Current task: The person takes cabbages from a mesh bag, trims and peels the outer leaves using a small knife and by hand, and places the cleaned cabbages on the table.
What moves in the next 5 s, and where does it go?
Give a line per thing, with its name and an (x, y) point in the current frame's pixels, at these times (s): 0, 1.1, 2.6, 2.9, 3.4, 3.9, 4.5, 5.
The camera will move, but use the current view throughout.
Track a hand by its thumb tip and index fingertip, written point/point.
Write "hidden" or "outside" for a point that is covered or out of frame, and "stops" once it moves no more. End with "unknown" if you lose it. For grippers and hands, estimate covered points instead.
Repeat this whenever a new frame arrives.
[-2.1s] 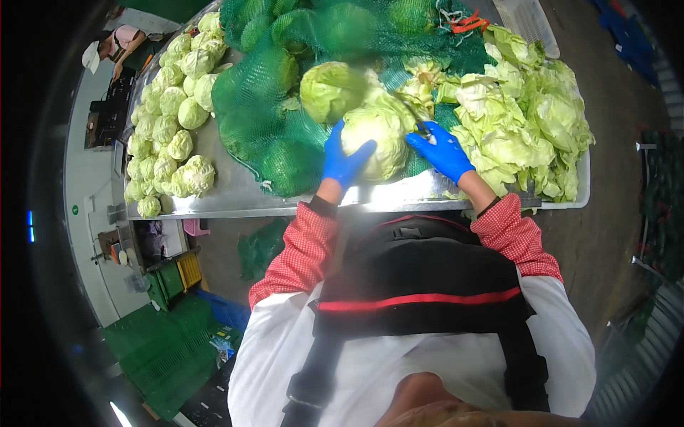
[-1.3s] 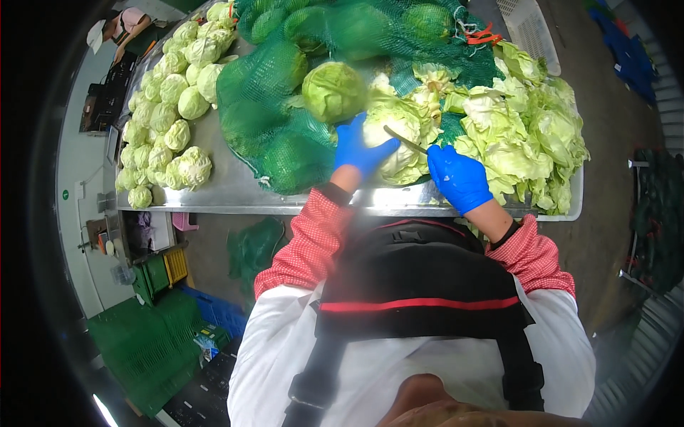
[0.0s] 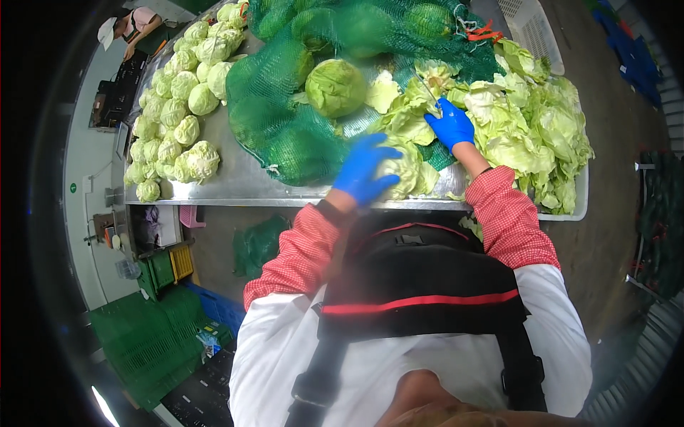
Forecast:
pale green cabbage: (393, 169) (395, 132) (388, 147) (386, 157) (381, 158) (364, 164) (396, 126) (359, 140)
small knife: (431, 96) hidden (381, 116) (386, 113) (394, 109) (405, 98) (424, 79) (405, 104)
bunch of loose cabbage leaves: (417, 109) (429, 99) (429, 99) (429, 99) (429, 99) (415, 130) (414, 172) (414, 172)
left hand: (397, 180)/(397, 155) (402, 141)/(372, 103) (395, 168)/(367, 120) (391, 183)/(355, 134) (390, 167)/(363, 131) (336, 153)/(343, 138) (345, 127)/(382, 118) (393, 170)/(373, 122)
right hand: (427, 114)/(438, 104) (448, 150)/(452, 148) (390, 129)/(390, 106) (385, 129)/(387, 110) (398, 123)/(404, 117) (434, 111)/(441, 101) (429, 121)/(421, 112) (409, 138)/(403, 117)

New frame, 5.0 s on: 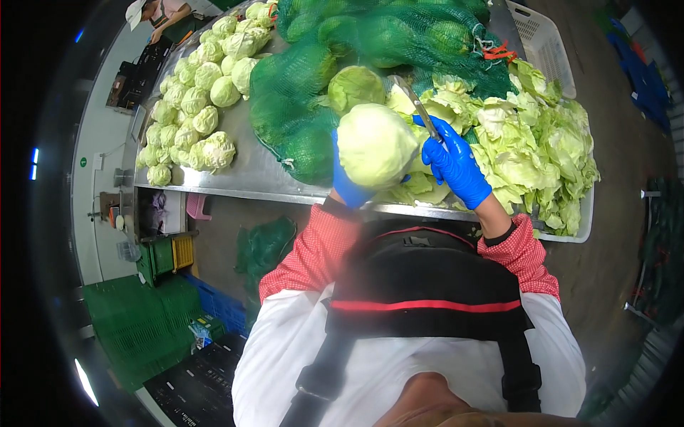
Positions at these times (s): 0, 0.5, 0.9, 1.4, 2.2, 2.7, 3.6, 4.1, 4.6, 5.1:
pale green cabbage: (375, 145) (416, 132) (423, 129) (347, 107) (173, 107) (180, 81) hidden hidden hidden hidden
green cabbage with loose outer leaves: (356, 90) (356, 90) (356, 90) (356, 90) (356, 90) (356, 90) (353, 100) (382, 109) (394, 132) (403, 127)
small knife: (422, 113) (445, 88) (402, 74) (350, 62) (318, 88) (339, 90) (445, 142) (538, 123) (432, 136) (433, 122)
bunch of loose cabbage leaves: (430, 165) (430, 165) (430, 165) hidden hidden hidden (448, 154) (482, 145) (482, 125) (482, 125)
left hand: (405, 176)/(391, 129) (379, 167)/(370, 113) (351, 159)/(357, 115) (285, 129)/(299, 102) (160, 115)/(172, 108) (159, 99)/(170, 88) (338, 111)/(319, 95) (378, 129)/(357, 94) (391, 139)/(370, 108) (415, 138)/(386, 94)
right hand: (424, 144)/(420, 125) (462, 133)/(440, 120) (453, 130)/(423, 120) (379, 93)/(354, 94) (316, 101)/(315, 109) (327, 115)/(331, 111) (444, 161)/(459, 138) (528, 147)/(535, 129) (435, 146)/(438, 136) (435, 138)/(436, 135)

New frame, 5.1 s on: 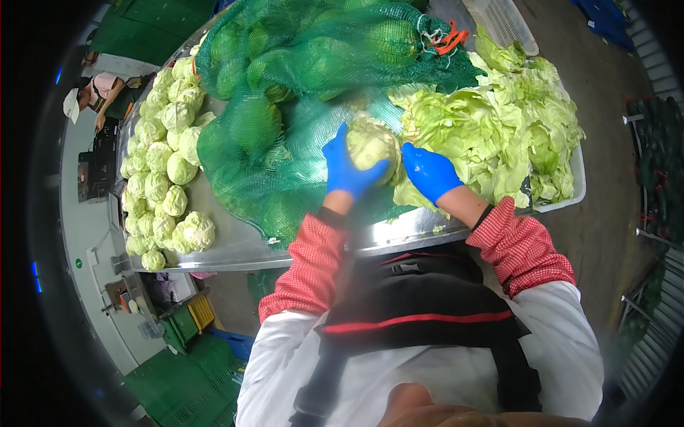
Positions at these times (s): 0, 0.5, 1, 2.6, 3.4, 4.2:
green cabbage with loose outer leaves: (371, 154) (366, 163) (385, 182) (375, 187) (370, 177) (379, 187)
small knife: (401, 139) hidden hidden (400, 133) (389, 173) (390, 138)
left hand: (386, 166)/(341, 125) (365, 180)/(333, 157) (383, 189)/(358, 156) (374, 191)/(346, 160) (371, 182)/(336, 161) (388, 204)/(353, 169)
right hand: (407, 157)/(407, 152) (397, 163)/(397, 152) (396, 180)/(409, 138) (394, 153)/(403, 140) (418, 185)/(415, 178) (391, 142)/(393, 129)

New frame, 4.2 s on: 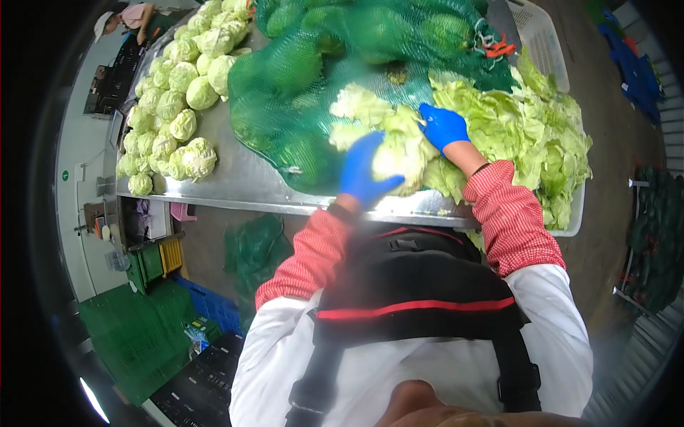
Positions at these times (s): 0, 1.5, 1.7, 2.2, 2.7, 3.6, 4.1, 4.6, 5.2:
green cabbage with loose outer leaves: (395, 160) (408, 144) (412, 143) (392, 155) (401, 152) (406, 145) (391, 166) (385, 173) (381, 154)
small knife: (417, 120) (428, 118) (436, 113) (440, 136) hidden hidden (410, 116) (404, 114) (395, 117)
left hand: (401, 177)/(378, 134) (416, 162)/(390, 115) (420, 159)/(395, 113) (395, 157)/(367, 123) (413, 167)/(383, 121) (419, 162)/(386, 118) (395, 181)/(372, 135) (384, 172)/(371, 144) (372, 152)/(354, 133)
right hand: (417, 123)/(421, 113) (428, 139)/(432, 120) (436, 134)/(441, 124) (442, 162)/(448, 146) (457, 142)/(465, 135) (464, 148)/(465, 145) (412, 135)/(417, 122) (413, 128)/(416, 125) (402, 139)/(403, 128)

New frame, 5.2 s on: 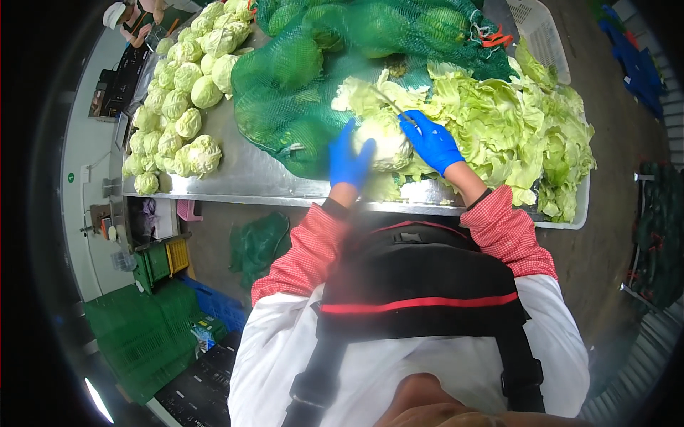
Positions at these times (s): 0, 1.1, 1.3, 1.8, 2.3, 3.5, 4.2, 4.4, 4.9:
green cabbage with loose outer leaves: (383, 144) (395, 126) (393, 142) (384, 142) (386, 137) (376, 124) (398, 135) (388, 138) (385, 140)
small knife: (395, 108) (405, 92) (403, 88) (404, 95) (399, 111) (404, 86) (427, 98) (417, 109) (427, 114)
left hand: (373, 143)/(356, 125) (407, 150)/(373, 102) (404, 165)/(376, 115) (394, 164)/(359, 114) (400, 158)/(358, 111) (329, 113)/(378, 103) (373, 129)/(348, 99) (374, 140)/(368, 133) (388, 147)/(369, 113)
right hand: (403, 129)/(404, 119) (407, 118)/(419, 101) (411, 108)/(413, 93) (402, 118)/(410, 93) (392, 138)/(407, 113) (409, 115)/(409, 112) (430, 132)/(424, 111) (418, 148)/(428, 111) (435, 137)/(429, 129)

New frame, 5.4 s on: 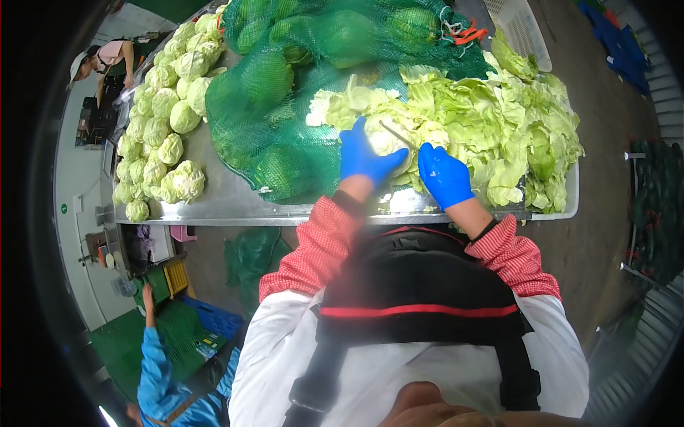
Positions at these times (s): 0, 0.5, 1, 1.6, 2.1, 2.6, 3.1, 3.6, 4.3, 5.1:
green cabbage with loose outer leaves: (388, 146) (378, 151) (362, 148) (362, 140) (369, 149) (368, 156) (378, 174) (361, 143) (377, 158) (398, 154)
small knife: (403, 140) (396, 127) (423, 109) (403, 120) (410, 116) (418, 112) (409, 120) (445, 131) (407, 105) (424, 117)
left hand: (403, 153)/(361, 120) (395, 159)/(353, 126) (379, 169)/(329, 126) (350, 141)/(346, 127) (335, 140)/(362, 129) (332, 151)/(359, 132) (344, 158)/(379, 142) (321, 140)/(358, 124) (326, 148)/(381, 144) (407, 178)/(372, 122)
right hand: (427, 162)/(428, 157) (405, 143)/(415, 139) (404, 119)/(427, 98) (423, 142)/(428, 139) (373, 170)/(384, 104) (410, 143)/(409, 115) (412, 166)/(412, 151) (417, 153)/(440, 96) (408, 154)/(408, 109) (432, 133)/(426, 145)

